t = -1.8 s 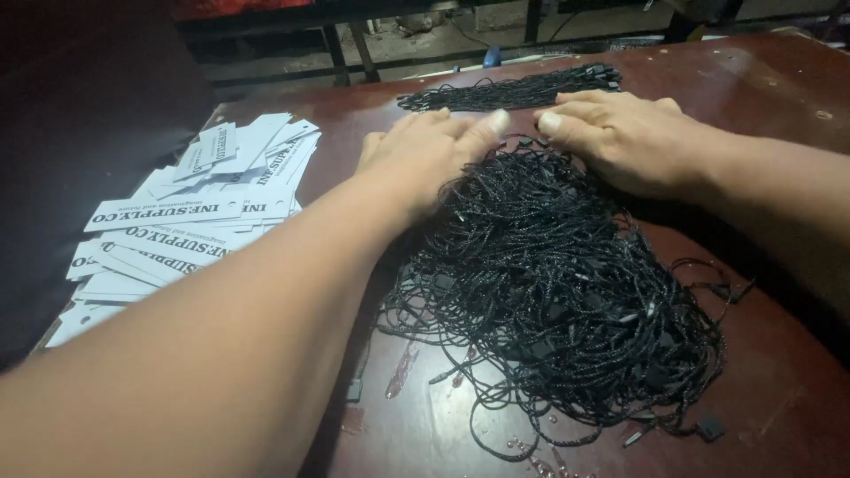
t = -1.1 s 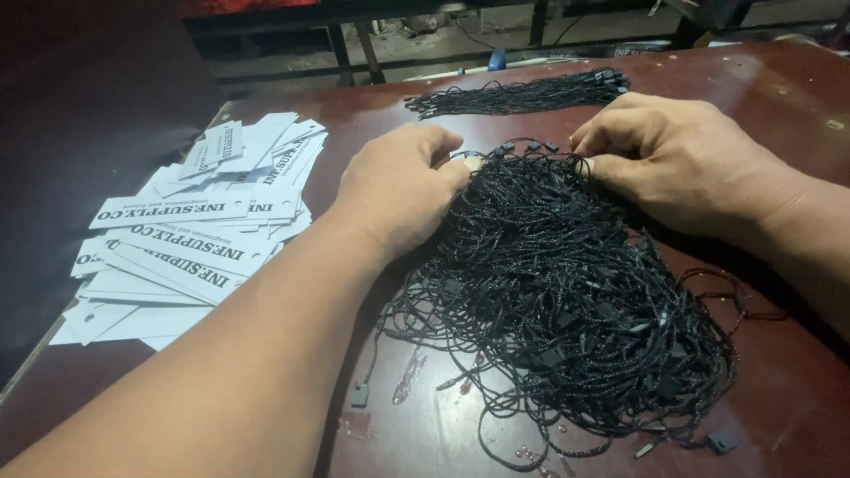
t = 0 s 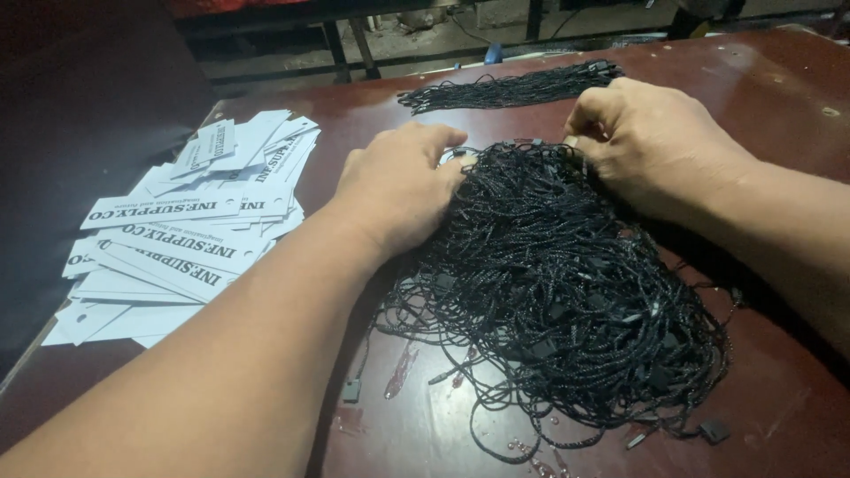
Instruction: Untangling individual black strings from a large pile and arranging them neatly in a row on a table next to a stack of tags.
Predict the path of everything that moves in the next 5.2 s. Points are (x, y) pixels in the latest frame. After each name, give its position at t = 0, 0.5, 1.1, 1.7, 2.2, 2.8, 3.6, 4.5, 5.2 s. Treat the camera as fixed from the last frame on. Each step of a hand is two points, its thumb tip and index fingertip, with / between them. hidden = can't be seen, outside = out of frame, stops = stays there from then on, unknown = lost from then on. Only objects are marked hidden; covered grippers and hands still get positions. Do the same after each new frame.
black tag string: (534, 141) (546, 143) (551, 136) (550, 111) (545, 142) (547, 126) (544, 140) (551, 137) (547, 132)
left hand: (460, 162)/(464, 139) (523, 124)/(512, 112) (548, 143)/(536, 150) (520, 125)/(525, 138) (485, 127)/(485, 146) (495, 98)/(481, 115) (482, 123)/(485, 127) (488, 128)/(486, 139) (490, 127)/(482, 137)
right hand: (567, 138)/(571, 143) (572, 134)/(568, 141) (570, 118)/(580, 126) (584, 110)/(567, 95) (602, 118)/(583, 117) (600, 105)/(584, 98) (604, 103)/(597, 86) (623, 92)/(621, 78) (615, 90)/(619, 73)

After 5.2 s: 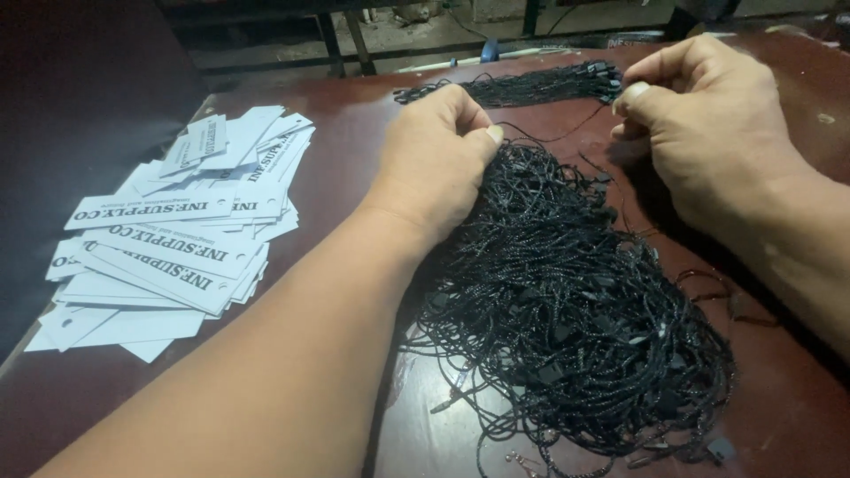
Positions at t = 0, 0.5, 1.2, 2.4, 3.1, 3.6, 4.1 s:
black tag string: (554, 139) (558, 140) (557, 140) (563, 135) (560, 116) (534, 116) (517, 112)
left hand: (495, 132)/(488, 144) (489, 131)/(481, 147) (484, 131)/(475, 149) (494, 141)/(491, 155) (491, 107)/(477, 141) (431, 94)/(429, 121) (419, 118)/(411, 130)
right hand: (624, 98)/(630, 81) (629, 98)/(623, 91) (632, 99)/(620, 93) (637, 96)/(646, 80) (637, 97)/(645, 82) (640, 93)/(641, 84) (615, 118)/(611, 112)

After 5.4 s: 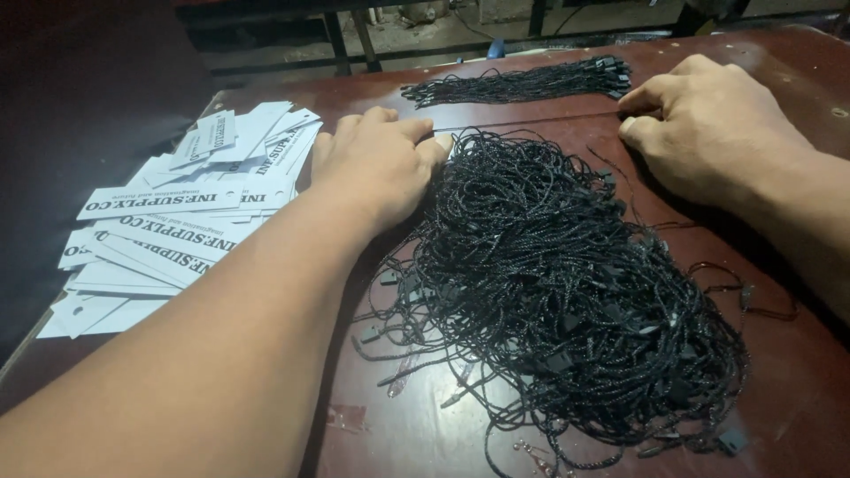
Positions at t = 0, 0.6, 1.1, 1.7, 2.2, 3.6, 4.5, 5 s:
black tag string: (529, 121) (519, 112) (515, 105) (515, 103) (516, 101) hidden hidden hidden
left hand: (442, 134)/(434, 125) (448, 130)/(426, 120) (456, 114)/(422, 112) (462, 115)/(423, 104) (461, 100)/(415, 87) (484, 141)/(479, 153) stops
right hand: (622, 119)/(623, 108) (593, 117)/(593, 111) (582, 136)/(576, 142) (578, 130)/(579, 124) (581, 124)/(601, 93) (582, 143)/(576, 151) (584, 149)/(580, 155) (589, 165)/(594, 168)

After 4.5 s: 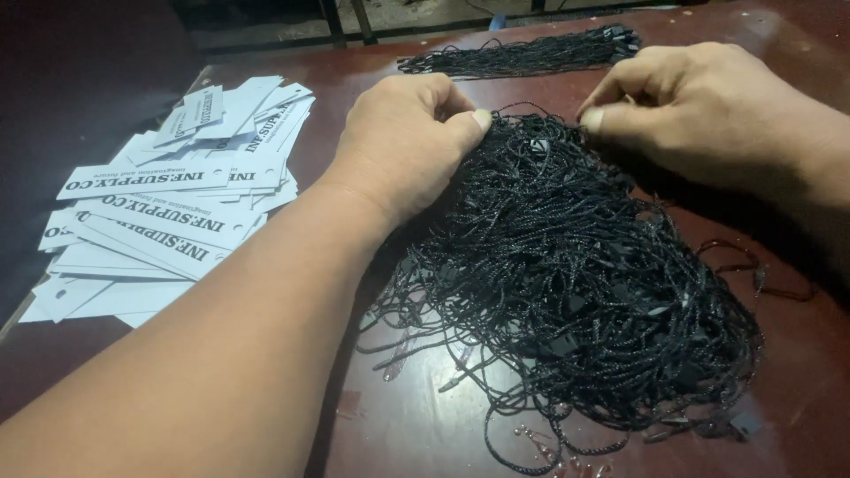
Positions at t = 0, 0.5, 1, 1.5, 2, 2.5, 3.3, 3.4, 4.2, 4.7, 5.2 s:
tangled pile of black strings: (571, 272) (571, 272) (571, 272) (571, 272) (571, 272) (587, 271) (569, 242) (570, 241) (560, 219) (562, 230) (551, 221)
black tag string: (571, 126) (576, 133) (577, 133) (590, 123) (600, 120) (609, 118) (603, 97) (602, 97) (593, 83) (581, 87) (597, 95)
left hand: (483, 116)/(479, 131) (482, 116)/(478, 131) (482, 115)/(475, 130) (475, 57)/(465, 98) (615, 76)/(589, 61) (610, 194)/(562, 107) (510, 104)/(509, 116) (541, 76)/(509, 127) (543, 84)/(510, 103) (542, 127)/(506, 131) (547, 92)/(501, 92)
right hand: (592, 123)/(586, 131) (596, 141)/(601, 144) (600, 139)/(588, 138) (611, 90)/(623, 71) (605, 110)/(577, 77) (635, 33)/(619, 64) (664, 29)/(647, 53) (656, 47)/(643, 56) (615, 61)/(631, 72) (619, 63)/(628, 69) (658, 37)/(662, 56)

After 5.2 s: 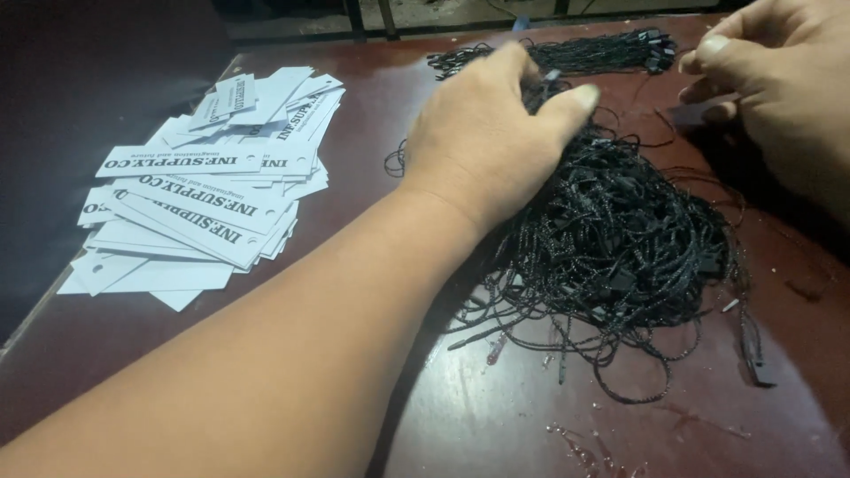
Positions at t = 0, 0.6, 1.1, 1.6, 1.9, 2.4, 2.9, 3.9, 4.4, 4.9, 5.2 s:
black tag string: (632, 97) (622, 91) (630, 80) (607, 79) (609, 84) (614, 75) (610, 75) (597, 75) (599, 75) (582, 56) (583, 45)
left hand: (591, 89)/(539, 89) (587, 96)/(552, 102) (662, 119)/(664, 37) (564, 92)/(553, 108) (551, 96)/(538, 117) (559, 75)/(562, 88) (556, 66)/(561, 81) (520, 75)/(502, 107) (514, 87)/(497, 112) (485, 46)/(467, 88) (481, 35)/(474, 86)
right hand: (700, 40)/(703, 59) (671, 48)/(675, 57) (636, 51)/(636, 53) (649, 59)/(651, 63) (667, 36)/(674, 58) (669, 38)/(678, 63) (678, 45)/(687, 71) (686, 42)/(689, 60) (679, 45)/(692, 56) (677, 47)/(702, 55) (689, 37)/(709, 50)

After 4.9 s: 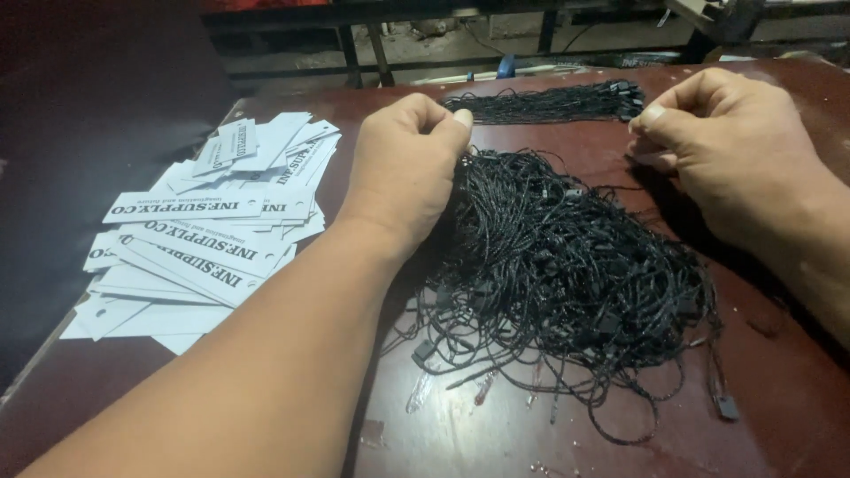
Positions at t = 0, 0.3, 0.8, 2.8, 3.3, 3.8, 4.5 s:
black tag string: (551, 125) (552, 116) (545, 123) (534, 126) (534, 126) (534, 126) hidden
left hand: (467, 114)/(451, 151) (463, 106)/(458, 149) (443, 110)/(430, 134) (435, 82)/(409, 104) (443, 97)/(430, 101) (444, 115)/(460, 115) (474, 129)/(463, 146)

